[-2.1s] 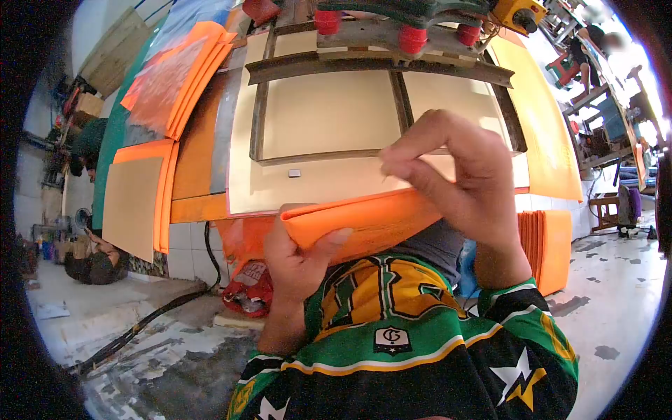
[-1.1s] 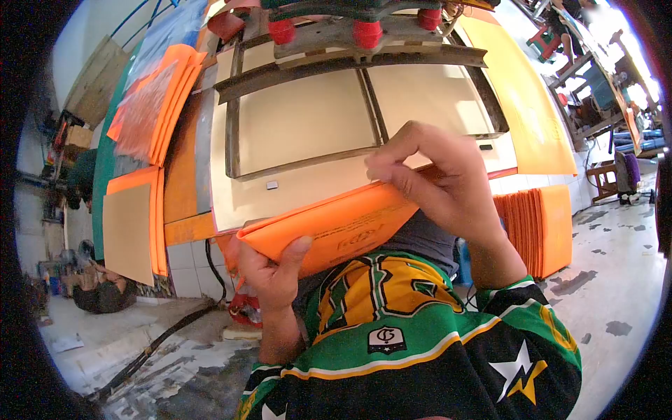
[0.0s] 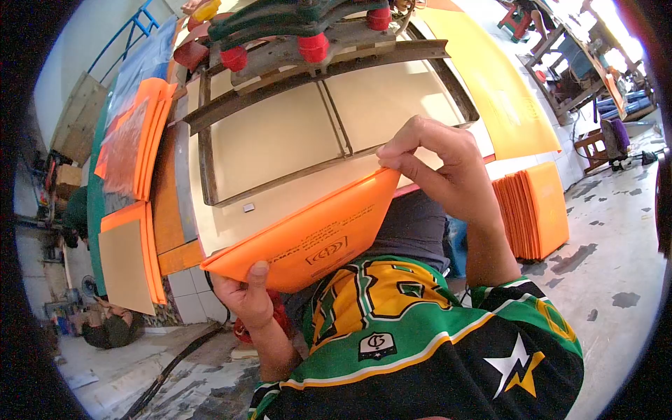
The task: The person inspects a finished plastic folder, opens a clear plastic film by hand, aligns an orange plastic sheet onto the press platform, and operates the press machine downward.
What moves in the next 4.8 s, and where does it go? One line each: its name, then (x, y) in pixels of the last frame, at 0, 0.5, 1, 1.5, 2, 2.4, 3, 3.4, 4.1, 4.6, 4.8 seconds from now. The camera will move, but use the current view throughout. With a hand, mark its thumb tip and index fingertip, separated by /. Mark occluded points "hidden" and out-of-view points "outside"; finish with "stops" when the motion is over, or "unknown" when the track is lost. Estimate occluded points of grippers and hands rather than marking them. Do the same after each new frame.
orange plastic folder with gold print: (313, 233) (287, 235) (212, 223) (256, 205) (280, 256) (301, 253) (282, 273) (294, 266) (306, 251) (300, 252) (300, 250)
left hand: (260, 265)/(231, 245) (226, 271)/(208, 250) (152, 302)/(148, 272) (161, 309)/(155, 289) (229, 287)/(211, 244) (280, 273)/(270, 248) (296, 276)/(281, 245) (303, 277)/(286, 249) (255, 284)/(244, 261) (236, 294)/(231, 261) (235, 292)/(234, 263)
right hand: (393, 159)/(395, 153) (455, 105)/(452, 106) (378, 214)/(379, 209) (358, 179)/(361, 171) (326, 239)/(323, 233) (291, 241)/(288, 230) (270, 261)/(263, 258) (273, 245)/(268, 243) (360, 180)/(361, 173) (389, 178)/(388, 172) (394, 173)/(393, 169)

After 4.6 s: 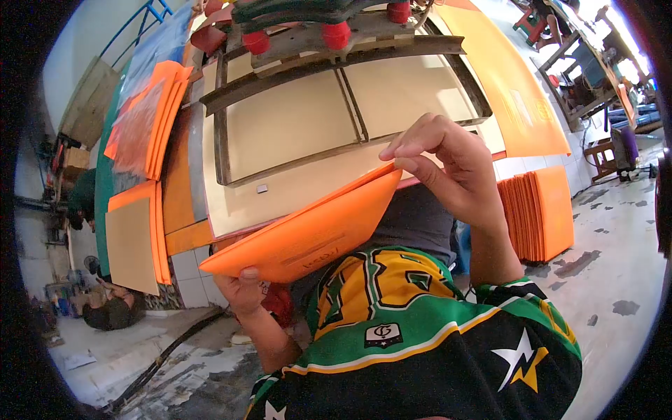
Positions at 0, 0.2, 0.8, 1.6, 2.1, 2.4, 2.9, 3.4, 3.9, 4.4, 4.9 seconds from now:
orange plastic folder with gold print: (313, 231) (313, 229) (315, 229) (317, 235) (316, 238) (313, 237) (314, 229) (275, 235) (304, 209) (333, 195) (305, 152)
left hand: (245, 273)/(240, 241) (243, 271)/(244, 243) (243, 275)/(242, 242) (246, 276)/(243, 250) (245, 275)/(238, 252) (240, 277)/(228, 250) (268, 269)/(236, 239) (205, 268)/(198, 223) (210, 252)/(228, 198) (222, 243)/(239, 183) (179, 221)/(191, 177)
right hand: (405, 161)/(405, 155) (412, 155)/(411, 152) (407, 160)/(409, 157) (410, 164)/(411, 163) (410, 158)/(414, 155) (519, 67)/(513, 62) (502, 84)/(504, 85) (533, 92)/(523, 89) (414, 242)/(407, 205) (426, 221)/(414, 187) (462, 157)/(438, 140)

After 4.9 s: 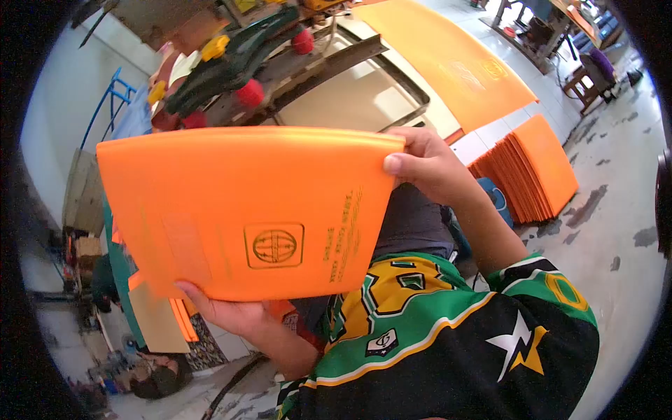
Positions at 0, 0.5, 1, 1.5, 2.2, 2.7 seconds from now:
orange plastic folder with gold print: (247, 210) (261, 191) (349, 92) (589, 107) (550, 156) (552, 147)
left hand: (178, 286)/(180, 250) (192, 287)/(195, 249) (238, 311)/(243, 257) (247, 295)/(256, 263) (255, 282)/(262, 256) (265, 275)/(271, 251)
right hand: (383, 164)/(363, 155) (371, 188)/(352, 167) (502, 105)/(481, 85) (595, 158)/(587, 144) (567, 181)/(567, 190) (562, 159)/(576, 157)

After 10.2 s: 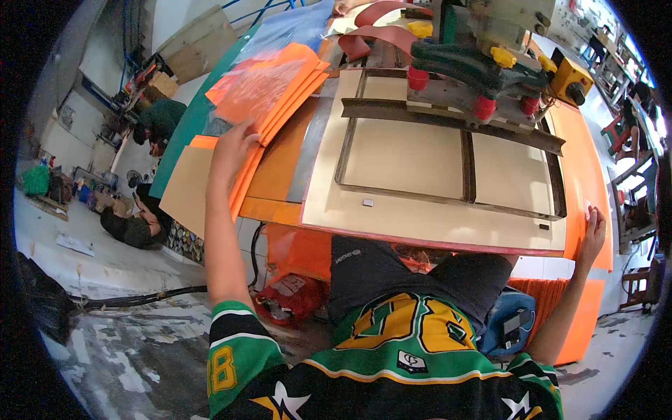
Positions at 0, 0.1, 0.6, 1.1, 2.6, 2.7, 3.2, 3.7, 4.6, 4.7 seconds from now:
bunch of clear plastic films: (255, 90) (256, 90) (255, 85) (250, 81) (233, 88) (232, 86) (251, 103) (254, 118) stops
left hand: (258, 133)/(251, 121) (251, 129)/(248, 123) (235, 103)/(243, 103) (215, 98)/(223, 98) (217, 122)/(226, 102) (219, 131)/(227, 110) (245, 180)/(264, 141) (251, 185)/(267, 145) (251, 189)/(269, 148) (251, 189)/(272, 149)
right hand: (595, 213)/(593, 208) (595, 214)/(593, 208) (595, 215)/(593, 209) (594, 214)/(592, 208) (591, 209)/(594, 194) (535, 202)/(537, 180) (275, 187)/(274, 156) (292, 190)/(294, 182) (286, 210)/(292, 196) (286, 208)/(293, 197)

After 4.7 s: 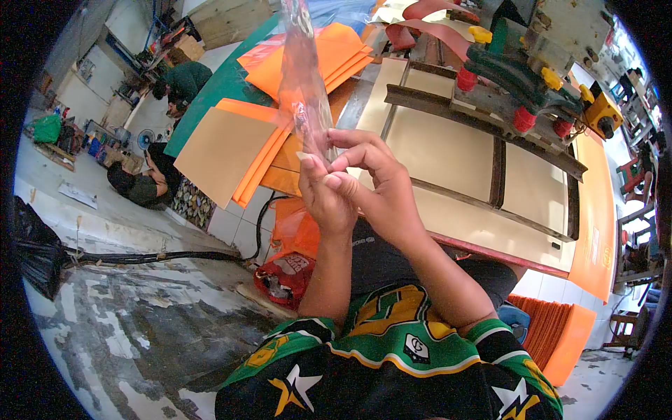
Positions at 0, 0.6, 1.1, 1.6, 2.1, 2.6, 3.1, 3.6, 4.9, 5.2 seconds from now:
bunch of clear plastic films: (303, 84) (311, 84) (316, 85) (321, 82) (225, 120) (215, 28) (309, 57) (368, 65) stops
single clear plastic film: hidden hidden hidden hidden (425, 236) (493, 274) (521, 282) (531, 257) (532, 220) (532, 208)
left hand: (296, 154)/(322, 118) (316, 162)/(329, 126) (324, 165)/(332, 125) (323, 163)/(318, 125) (144, 106)/(139, 89) (190, 10)/(196, 4) (317, 62)/(314, 47) (409, 159)/(411, 127) (512, 300)/(536, 275) (511, 298)/(535, 270)
right hand: (331, 180)/(338, 170) (345, 170)/(348, 164) (350, 170)/(354, 161) (357, 172)/(363, 161) (476, 276)/(485, 272) (583, 291)/(582, 295) (595, 284)/(595, 288) (601, 262)/(601, 265) (578, 206)/(578, 194) (580, 198)/(580, 183)

